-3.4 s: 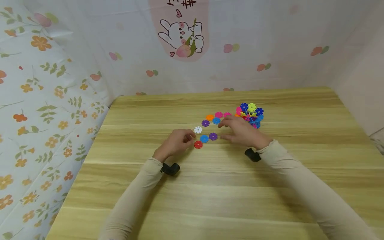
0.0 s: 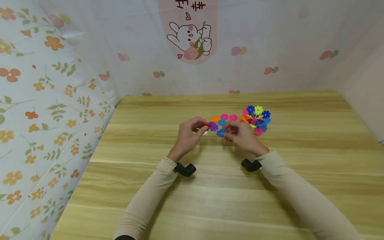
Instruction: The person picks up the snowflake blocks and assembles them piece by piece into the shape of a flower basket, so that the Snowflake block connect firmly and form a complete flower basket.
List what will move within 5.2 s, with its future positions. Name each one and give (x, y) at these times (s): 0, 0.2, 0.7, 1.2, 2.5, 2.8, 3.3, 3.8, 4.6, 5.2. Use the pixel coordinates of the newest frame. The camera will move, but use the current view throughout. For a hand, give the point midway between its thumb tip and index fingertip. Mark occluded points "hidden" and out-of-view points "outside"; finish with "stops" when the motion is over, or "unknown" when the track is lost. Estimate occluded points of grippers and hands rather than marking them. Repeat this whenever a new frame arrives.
red snowflake block: (206, 125) (206, 125) (207, 130) (209, 131) (203, 132) (198, 132) (200, 134) (200, 133) (202, 135) (197, 134)
purple snowflake block: (213, 127) (213, 128) (214, 132) (216, 134) (210, 132) (206, 131) (208, 132) (207, 131) hidden hidden
blue snowflake block: (221, 133) (223, 129) (222, 132) (223, 135) (217, 132) (214, 130) (216, 130) (214, 129) (216, 131) (210, 130)
blue snowflake block: (222, 123) (222, 123) (222, 123) (222, 123) (222, 123) (222, 123) (221, 125) (224, 130) (223, 135) (217, 133)
left hand: (210, 126) (210, 127) (211, 130) (214, 132) (218, 133) (214, 132) (216, 132) (215, 129) (218, 132) (212, 131)
right hand: (224, 135) (227, 130) (225, 134) (226, 135) (220, 134) (223, 125) (223, 126) (226, 129) (226, 132) (225, 128)

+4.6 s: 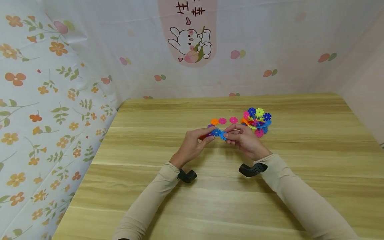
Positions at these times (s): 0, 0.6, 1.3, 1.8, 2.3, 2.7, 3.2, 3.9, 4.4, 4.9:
red snowflake block: (203, 137) (198, 135) (197, 139) (198, 138) (198, 136) (197, 136) (201, 137) (197, 146) (194, 152) (193, 150)
blue snowflake block: (216, 133) (210, 131) (210, 135) (210, 136) (209, 134) (209, 134) (210, 133) (202, 139) (197, 138) (194, 136)
blue snowflake block: (223, 136) (217, 134) (217, 139) (217, 138) (216, 135) (216, 135) (217, 136) (207, 138) (203, 136) (200, 134)
pink snowflake block: (223, 121) (223, 121) (221, 123) (224, 134) (225, 136) (225, 135) (226, 137) (214, 136) (211, 134) (207, 131)
left hand: (218, 134) (212, 133) (211, 137) (213, 138) (213, 135) (213, 136) (216, 135) (217, 137) (213, 134) (209, 132)
right hand: (227, 133) (225, 130) (224, 125) (225, 135) (225, 140) (226, 139) (226, 140) (220, 137) (215, 123) (222, 127)

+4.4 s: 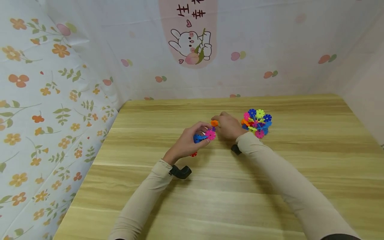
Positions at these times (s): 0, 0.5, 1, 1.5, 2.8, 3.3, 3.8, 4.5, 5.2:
orange snowflake block: (214, 123) (222, 126) (223, 138) (221, 139) (212, 138) stops
pink snowflake block: (234, 121) (234, 121) (234, 121) (234, 121) (234, 121) (227, 127) (221, 132) (216, 141) (219, 138)
right hand: (216, 124) (223, 128) (226, 136) (224, 138) (223, 132) (227, 130) (224, 134) (219, 141) (220, 139)

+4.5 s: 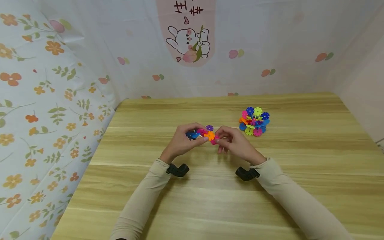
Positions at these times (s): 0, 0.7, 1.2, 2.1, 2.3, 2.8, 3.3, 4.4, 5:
red snowflake block: hidden hidden (194, 148) (186, 145) (185, 145) (189, 144) (190, 144) (195, 150) (195, 153)
blue snowflake block: (190, 135) (190, 135) (193, 136) (184, 129) (184, 129) (186, 130) (188, 131) hidden hidden
pink snowflake block: (203, 131) (203, 132) (205, 131) (196, 124) (195, 124) (198, 123) (199, 124) (195, 132) (195, 134)
orange snowflake block: (210, 135) (210, 135) (212, 137) (202, 127) (202, 126) (204, 126) (206, 126) (205, 133) (205, 135)
pink snowflake block: (215, 140) (218, 136) (218, 138) (209, 129) (209, 127) (211, 126) (214, 126) (210, 130) (211, 132)
purple snowflake block: (209, 128) (209, 128) (209, 128) (214, 133) (214, 134) (218, 132) (219, 133) (217, 135) (217, 136)
left hand: (209, 135) (209, 134) (210, 132) (199, 124) (199, 123) (201, 123) (203, 125) (210, 128) (213, 130)
right hand: (217, 140) (219, 138) (218, 139) (211, 129) (215, 132) (221, 130) (222, 131) (220, 133) (221, 134)

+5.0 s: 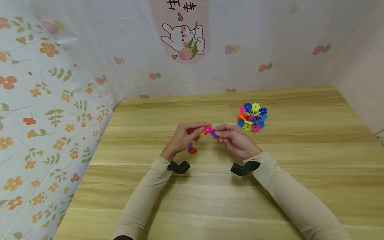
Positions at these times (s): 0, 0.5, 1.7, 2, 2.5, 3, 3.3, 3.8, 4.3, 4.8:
red snowflake block: (193, 151) (192, 147) (195, 147) (195, 147) (196, 147) (200, 151) (200, 145) (199, 138) (197, 132) (196, 131)
purple snowflake block: (190, 147) (189, 144) (191, 145) (192, 145) (192, 145) (197, 148) (198, 140) (198, 131) (198, 126) (197, 126)
blue snowflake block: hidden (187, 139) hidden hidden hidden hidden (196, 135) (198, 125) (200, 122) (199, 122)
blue snowflake block: hidden hidden hidden hidden hidden hidden (199, 129) (202, 120) stops
pink snowflake block: (191, 131) hidden (191, 128) (192, 130) (192, 130) (197, 132) (202, 123) (208, 115) (210, 117) hidden
orange snowflake block: (202, 132) (196, 124) (196, 128) (198, 130) (198, 130) (202, 131) (210, 123) (215, 117) (215, 118) hidden
pink snowflake block: (208, 129) (200, 120) (204, 126) (205, 127) (206, 128) (209, 129) (218, 121) (221, 119) (221, 120) hidden
purple snowflake block: (214, 133) (208, 123) (211, 131) (212, 132) (213, 134) (216, 134) (223, 127) (224, 125) (223, 124) hidden
white snowflake block: (199, 131) (199, 131) (220, 134) (220, 135) (221, 137) (222, 137) (229, 131) (226, 131) (224, 128) (223, 131)
left hand: (209, 127) (202, 118) (211, 129) (212, 130) (212, 131) (217, 132) (200, 120) (199, 139) (197, 128) (231, 112)
right hand: (218, 131) (207, 123) (221, 137) (221, 138) (221, 140) (222, 139) (229, 133) (227, 132) (227, 134) (267, 112)

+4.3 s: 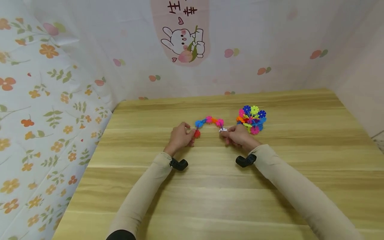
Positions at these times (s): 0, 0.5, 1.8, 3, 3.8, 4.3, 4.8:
red snowflake block: (197, 134) (195, 133) (195, 133) (196, 133) (197, 140) (196, 144) (195, 146)
purple snowflake block: (197, 129) (197, 128) (197, 128) (197, 129) (199, 136) (198, 141) (197, 142)
blue snowflake block: (199, 124) (199, 124) (199, 124) (199, 124) (202, 130) (201, 136) (199, 137)
blue snowflake block: (204, 121) (204, 122) (204, 122) (204, 122) (208, 127) (208, 133) (205, 133)
pink snowflake block: (209, 119) hidden (211, 121) (210, 120) (216, 124) (216, 131) (214, 130)
orange snowflake block: (215, 121) hidden (216, 122) (215, 122) (223, 125) (223, 132) (220, 131)
pink snowflake block: (220, 123) hidden (221, 124) (220, 124) (230, 126) (231, 132) (228, 132)
purple snowflake block: (222, 127) hidden hidden (223, 128) (233, 132) (232, 136) (230, 138)
white snowflake block: (223, 130) (222, 133) hidden (225, 131) (235, 136) (234, 138) (232, 139)
multicolored snowflake block basket body: (251, 119) (251, 119) (241, 137) (214, 148) stops
left hand: (196, 130) (230, 114) (236, 133) (196, 132) (198, 141) (197, 146) (196, 148)
right hand: (226, 137) (266, 115) (254, 131) (229, 132) (239, 136) (236, 139) (234, 141)

